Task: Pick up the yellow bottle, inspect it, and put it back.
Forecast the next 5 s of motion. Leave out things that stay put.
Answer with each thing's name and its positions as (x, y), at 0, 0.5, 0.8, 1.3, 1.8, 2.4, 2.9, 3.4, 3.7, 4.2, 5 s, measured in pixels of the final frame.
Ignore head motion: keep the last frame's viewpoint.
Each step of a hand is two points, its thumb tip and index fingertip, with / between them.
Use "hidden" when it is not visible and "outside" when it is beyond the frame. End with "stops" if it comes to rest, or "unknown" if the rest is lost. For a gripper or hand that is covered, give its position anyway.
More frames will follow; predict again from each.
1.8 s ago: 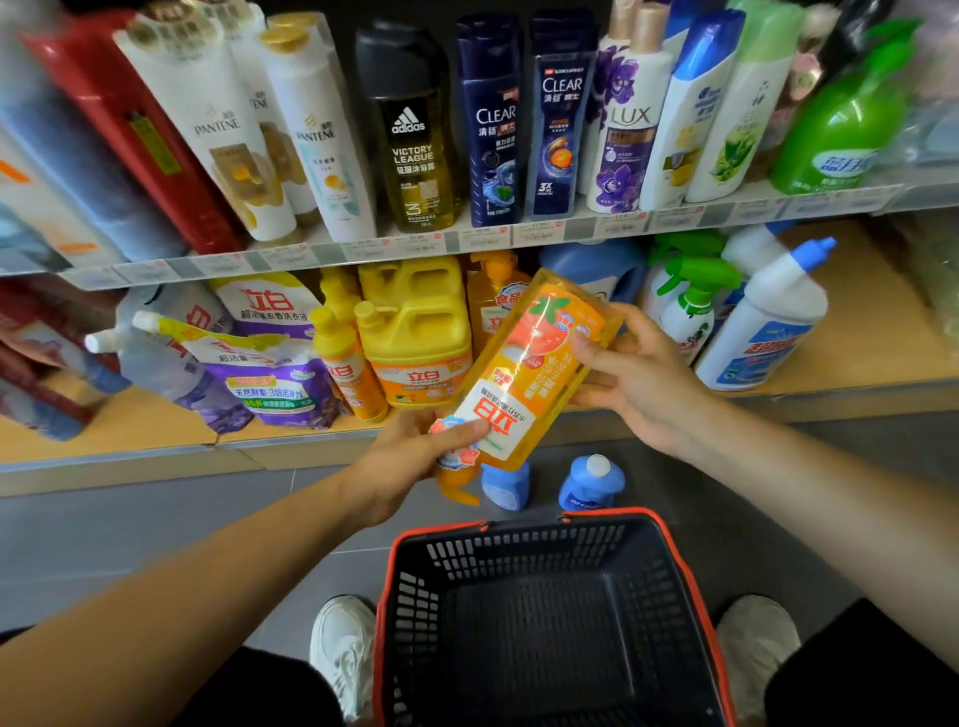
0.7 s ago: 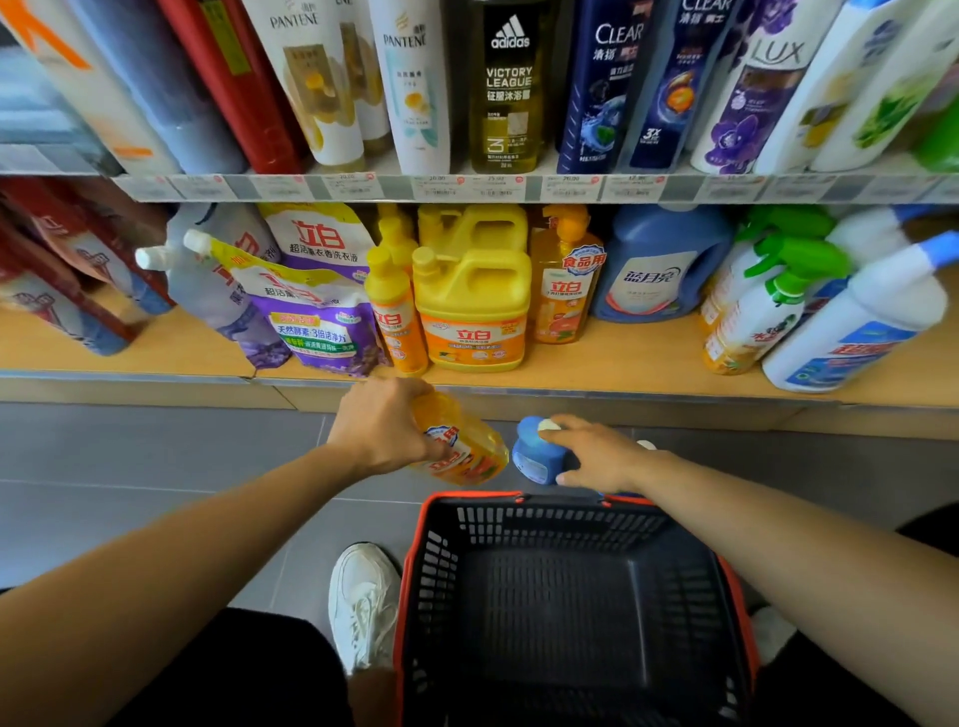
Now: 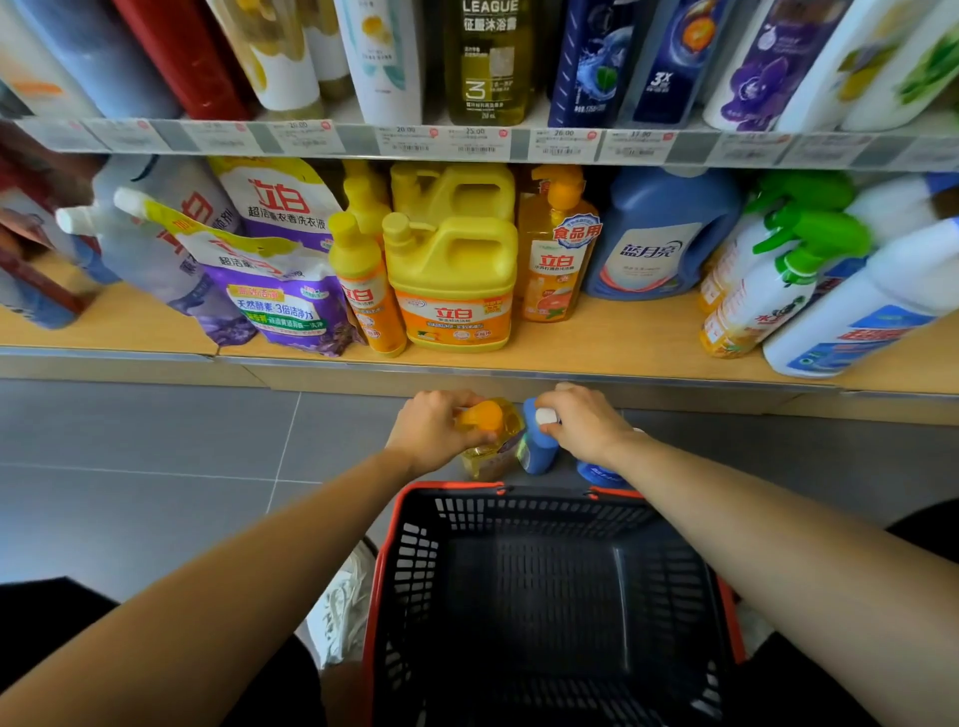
clear orange pump bottle of dish soap: (490, 439) (517, 430) (519, 444) stops
large yellow detergent jug: (453, 285) (453, 285) (453, 285) (448, 292) (493, 303) (646, 422) (650, 389) (677, 424) (703, 404) (693, 406) (683, 257)
small blue bottle with white cap: (539, 436) (574, 434) (580, 445) stops
left hand: (495, 436)/(486, 409) (525, 431)/(514, 401) (455, 308)/(451, 295) (374, 290)/(369, 229) (428, 264)/(429, 207) (612, 302)/(654, 247) (574, 314)/(584, 236) (620, 325)/(634, 315) (623, 314)/(643, 303) (570, 294)/(602, 290) (541, 336)/(518, 287)
right hand: (546, 425)/(536, 397) (580, 418)/(582, 400) (533, 331)/(537, 308) (440, 266)/(453, 229) (493, 255)/(505, 256) (698, 301)/(670, 285) (651, 306)/(651, 289) (646, 336)/(643, 302) (663, 331)/(656, 302) (664, 325)/(656, 295) (837, 168)/(811, 168)

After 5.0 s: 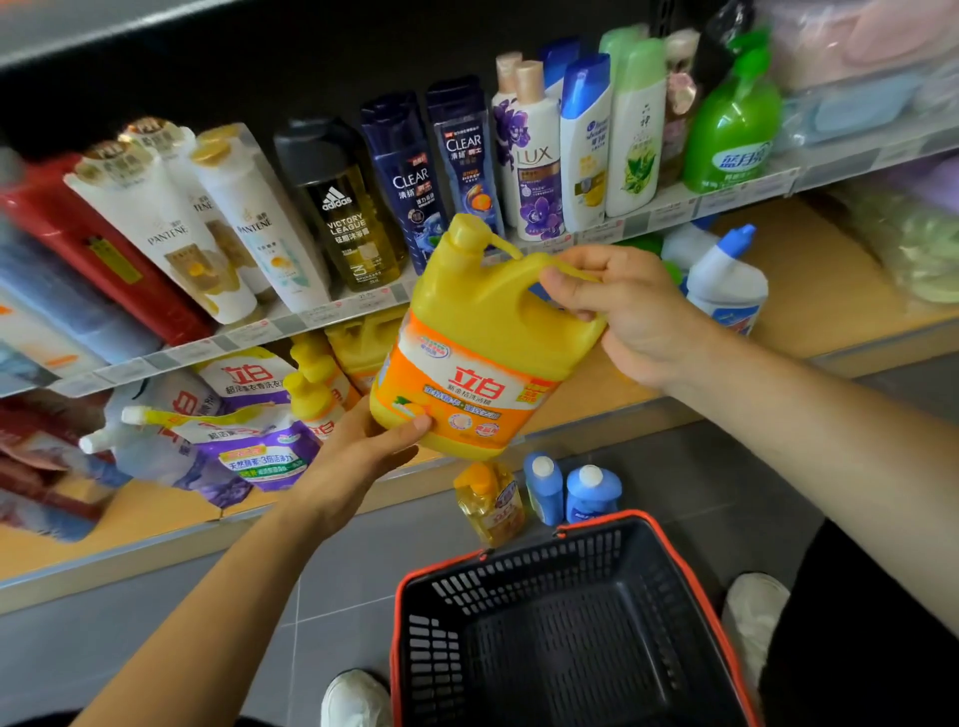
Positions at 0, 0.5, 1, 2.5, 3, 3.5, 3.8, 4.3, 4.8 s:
large yellow detergent jug: (482, 348) (457, 356) (466, 431) (464, 408) (468, 399) (470, 387) (477, 362) (439, 378) (365, 504)
left hand: (437, 420)/(423, 389) (401, 382)/(354, 349) (480, 453)/(434, 364) (406, 382)/(403, 363) (384, 373)/(390, 364) (379, 390)/(357, 340) (425, 420)/(421, 413) (378, 431)/(377, 418) (371, 465)/(347, 467)
right hand: (542, 277)/(538, 276) (557, 302)/(538, 311) (487, 464)/(455, 365) (473, 432)/(478, 344) (477, 429)/(481, 337) (481, 381)/(493, 331) (498, 345)/(510, 309) (495, 370)/(501, 329) (485, 505)/(463, 461)

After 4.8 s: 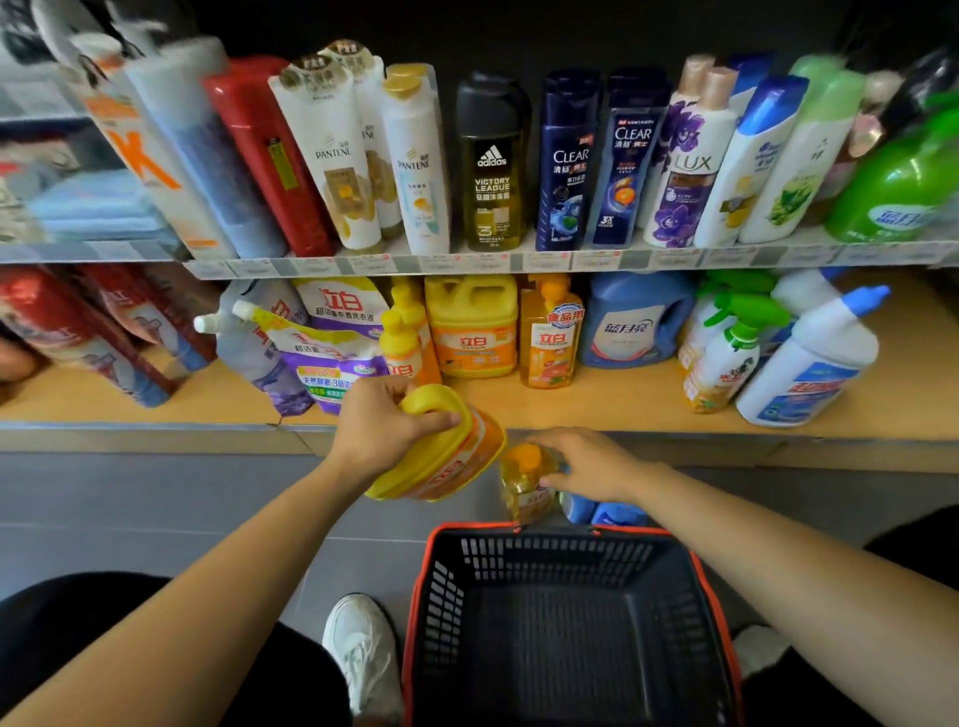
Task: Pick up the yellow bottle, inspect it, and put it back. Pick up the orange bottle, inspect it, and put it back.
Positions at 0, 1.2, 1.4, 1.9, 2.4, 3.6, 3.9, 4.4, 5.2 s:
large yellow detergent jug: (437, 447) (471, 478) stops
slim yellow bottle with orange label: (402, 351) (402, 351) (402, 351) (453, 348) (523, 401) (626, 446) (613, 438) (582, 406) (610, 425)
left hand: (458, 413)/(433, 408) (440, 390)/(430, 380) (416, 332)/(386, 289) (431, 313)/(432, 305) (472, 306)/(488, 290) (571, 383)/(568, 349) (554, 367)/(562, 327) (530, 407)/(518, 368) (526, 361)/(543, 332)
right hand: (537, 482)/(523, 436) (516, 486)/(505, 443) (506, 475)/(508, 432) (473, 411)/(492, 351) (504, 398)/(490, 378) (558, 444)/(563, 399) (549, 427)/(546, 384) (545, 446)/(555, 371) (548, 422)/(547, 375)

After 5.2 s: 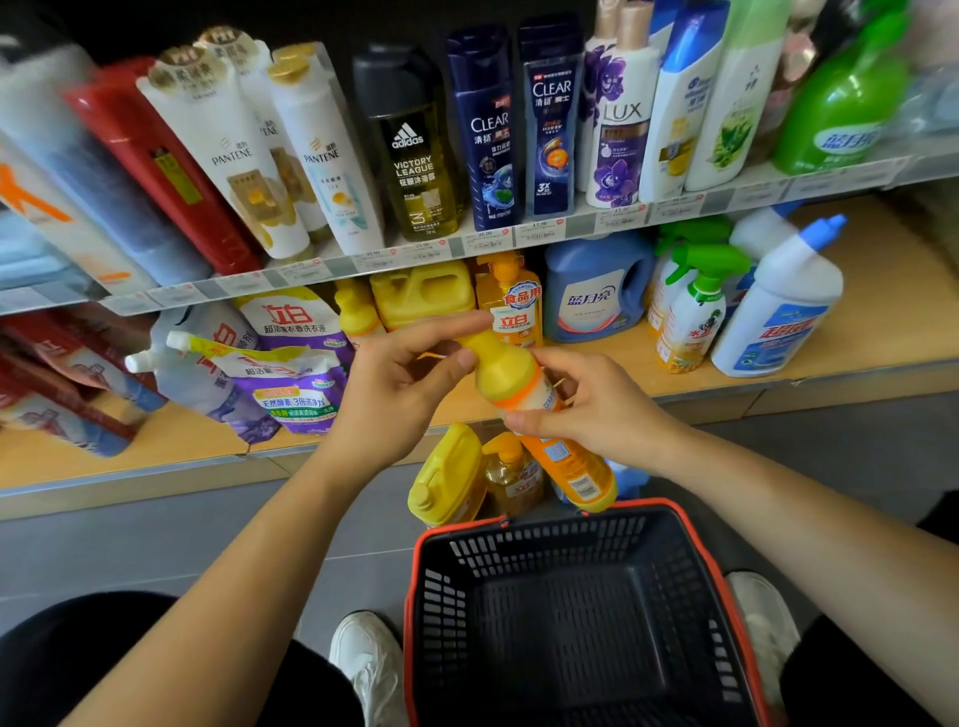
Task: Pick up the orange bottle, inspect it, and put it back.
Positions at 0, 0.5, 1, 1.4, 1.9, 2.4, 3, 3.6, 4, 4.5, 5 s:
slim yellow bottle with orange label: (539, 420) (556, 354) (539, 339) (531, 397) (515, 398) (538, 403) (521, 407) (534, 396) (540, 379) (483, 365) (361, 433)
left hand: (469, 353)/(483, 318) (543, 457)/(533, 402) (502, 369)/(466, 326) (523, 385)/(494, 327) (498, 347)/(482, 333) (485, 352)/(486, 313) (473, 342)/(471, 337) (475, 343)/(474, 320) (504, 401)/(509, 386) (443, 398)/(422, 369) (382, 419)/(346, 390)
right hand: (504, 414)/(499, 363) (560, 338)/(552, 317) (588, 332)/(592, 355) (506, 433)/(505, 366) (491, 446)/(503, 355) (506, 416)/(511, 364) (504, 438)/(499, 371) (515, 410)/(519, 366) (536, 364)/(540, 321) (522, 379)/(528, 386) (514, 496)/(497, 441)

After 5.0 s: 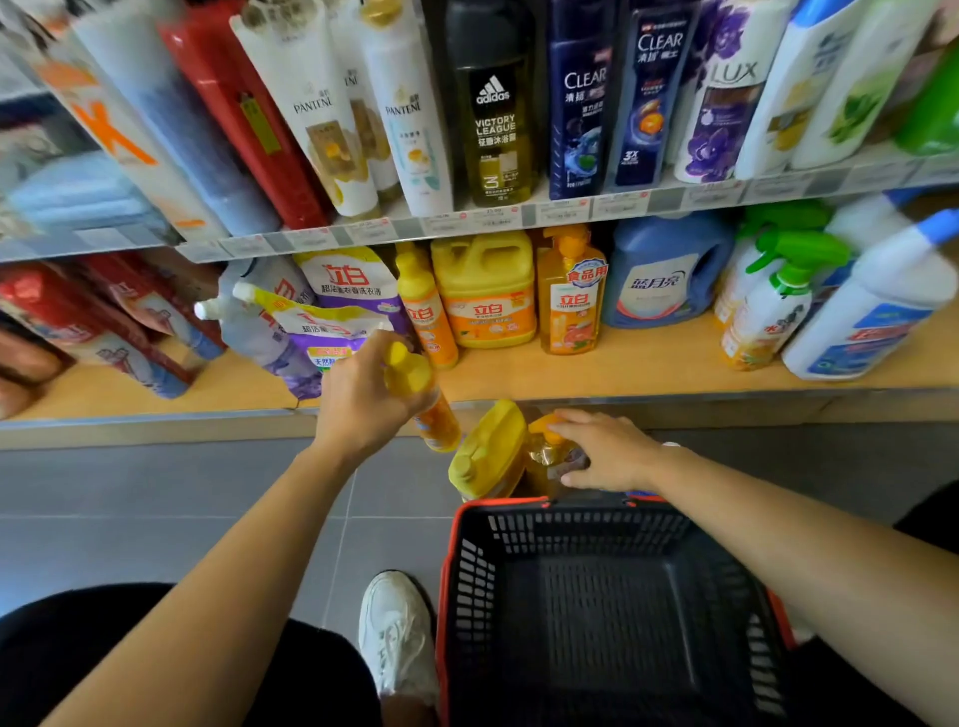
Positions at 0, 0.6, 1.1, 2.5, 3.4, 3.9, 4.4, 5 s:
clear orange pump bottle of dish soap: (551, 456) (550, 456) (531, 450) (532, 466) stops
slim yellow bottle with orange label: (421, 397) (438, 456) (435, 471) stops
slim yellow bottle with orange label: (426, 307) (426, 307) (426, 307) (514, 353) (545, 383) (544, 350) (556, 411) (561, 382)
left hand: (437, 386)/(405, 353) (445, 458)/(432, 427) (446, 396)/(433, 381) (484, 259)/(489, 265) (540, 326)/(534, 282) (542, 329)/(539, 303) (499, 294)/(526, 260) (523, 313)/(521, 276)
right hand: (560, 478)/(546, 421) (549, 478)/(546, 428) (537, 451)/(534, 416) (508, 367)/(513, 334) (519, 370)/(534, 316) (520, 384)/(542, 315) (541, 347)/(508, 343) (521, 373)/(544, 321)

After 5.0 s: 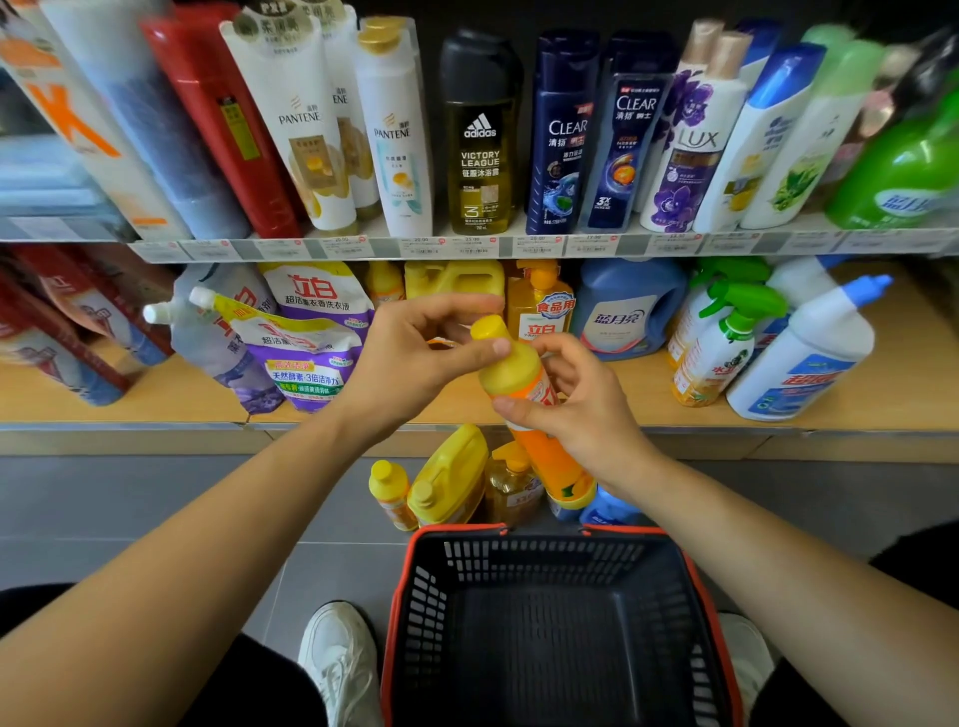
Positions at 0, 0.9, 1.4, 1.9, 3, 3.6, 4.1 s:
slim yellow bottle with orange label: (532, 412) (519, 421) (519, 424) (522, 421) (527, 405) (519, 394) (529, 383)
left hand: (501, 343)/(500, 306) (486, 335)/(500, 301) (489, 340)/(498, 307) (468, 328)/(490, 295) (509, 394)/(488, 349) (499, 362)/(495, 346) (496, 377)/(507, 351)
right hand: (494, 401)/(518, 351) (502, 396)/(501, 347) (498, 398)/(497, 346) (511, 390)/(504, 344) (538, 404)/(551, 331) (509, 438)/(513, 361) (516, 423)/(523, 357)

